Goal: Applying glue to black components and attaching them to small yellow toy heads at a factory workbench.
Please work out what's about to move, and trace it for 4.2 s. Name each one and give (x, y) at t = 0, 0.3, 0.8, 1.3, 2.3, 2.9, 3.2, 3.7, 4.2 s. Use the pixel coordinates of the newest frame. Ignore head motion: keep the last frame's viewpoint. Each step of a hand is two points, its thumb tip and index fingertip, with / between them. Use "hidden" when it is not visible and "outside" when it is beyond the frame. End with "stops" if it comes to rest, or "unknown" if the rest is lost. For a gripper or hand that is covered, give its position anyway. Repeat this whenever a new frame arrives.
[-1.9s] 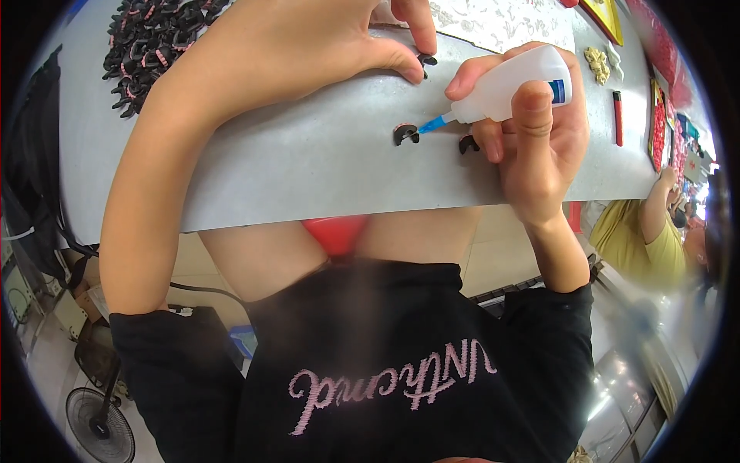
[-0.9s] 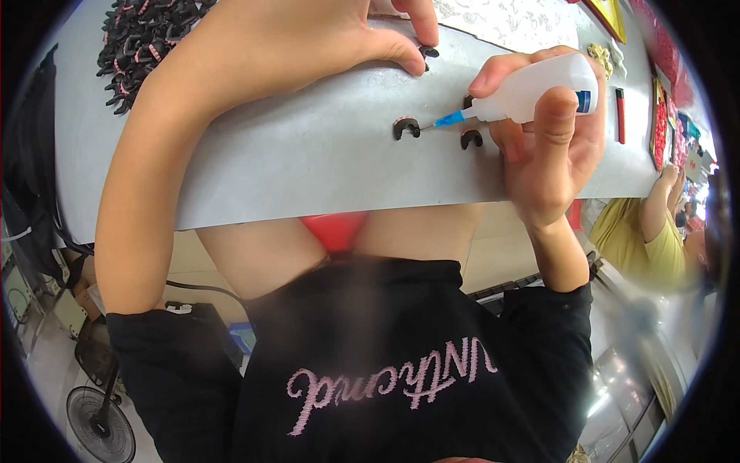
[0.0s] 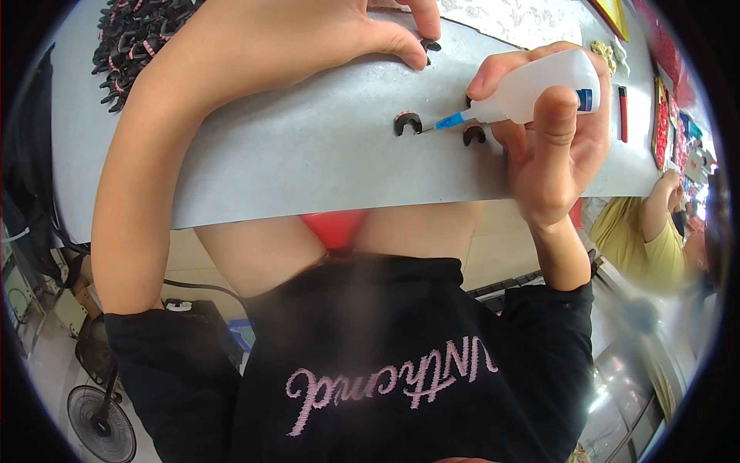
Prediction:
white glue bottle with blue nozzle: (539, 88) (583, 113) (570, 113) (569, 111) (579, 124) (576, 124) (578, 106) (573, 101) (573, 102)
left hand: (408, 53)/outside (439, 54)/outside (444, 58)/outside stops
right hand: (574, 99)/(531, 64) (633, 125)/(568, 75) (605, 116)/(565, 86) (601, 110)/(560, 88) (614, 131)/(576, 96) (609, 129)/(572, 100) (621, 121)/(573, 81) (612, 112)/(570, 76) (611, 113)/(564, 79)

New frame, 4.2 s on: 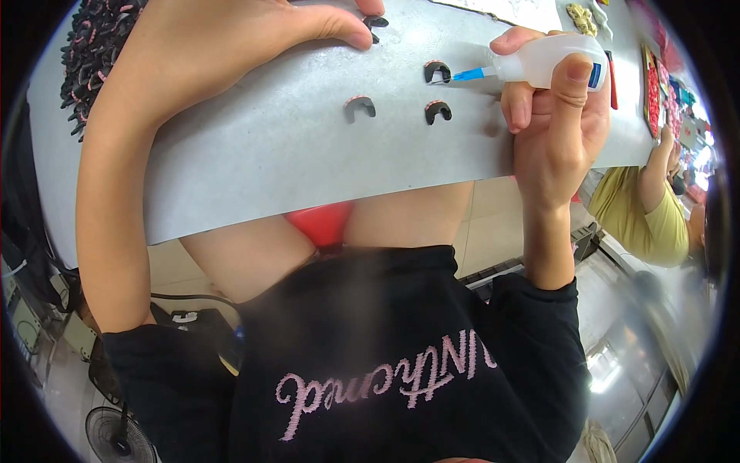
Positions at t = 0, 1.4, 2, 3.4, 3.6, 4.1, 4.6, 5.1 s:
white glue bottle with blue nozzle: (549, 63) (550, 72) (582, 73) (499, 95) (489, 96) (569, 89) (546, 77) (540, 66)
left hand: (390, 32)/outside (385, 39)/outside (393, 35)/outside (365, 30)/outside (365, 32)/outside (376, 29)/outside stops
right hand: (593, 70)/(536, 39) (593, 75)/(547, 46) (624, 87)/(577, 49) (530, 116)/(504, 58) (518, 124)/(498, 59) (606, 82)/(570, 69) (582, 74)/(543, 44) unknown

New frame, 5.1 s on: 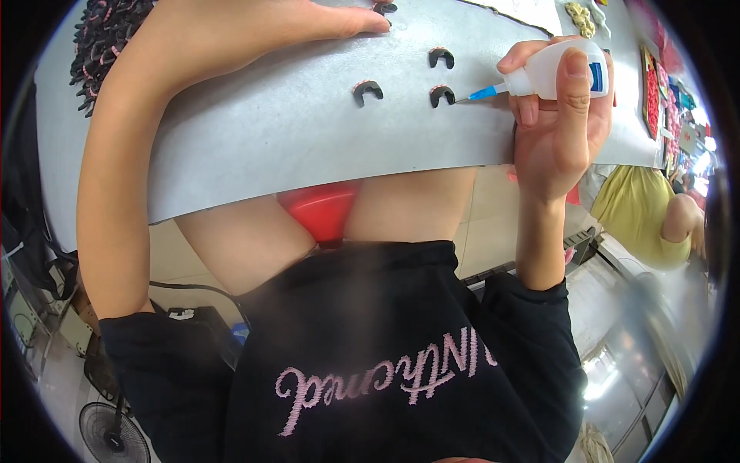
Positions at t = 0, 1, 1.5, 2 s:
white glue bottle with blue nozzle: (541, 59) (529, 38) (528, 39) (514, 29)
left hand: (388, 15)/outside (396, 36)/outside (397, 41)/outside (368, 15)/outside

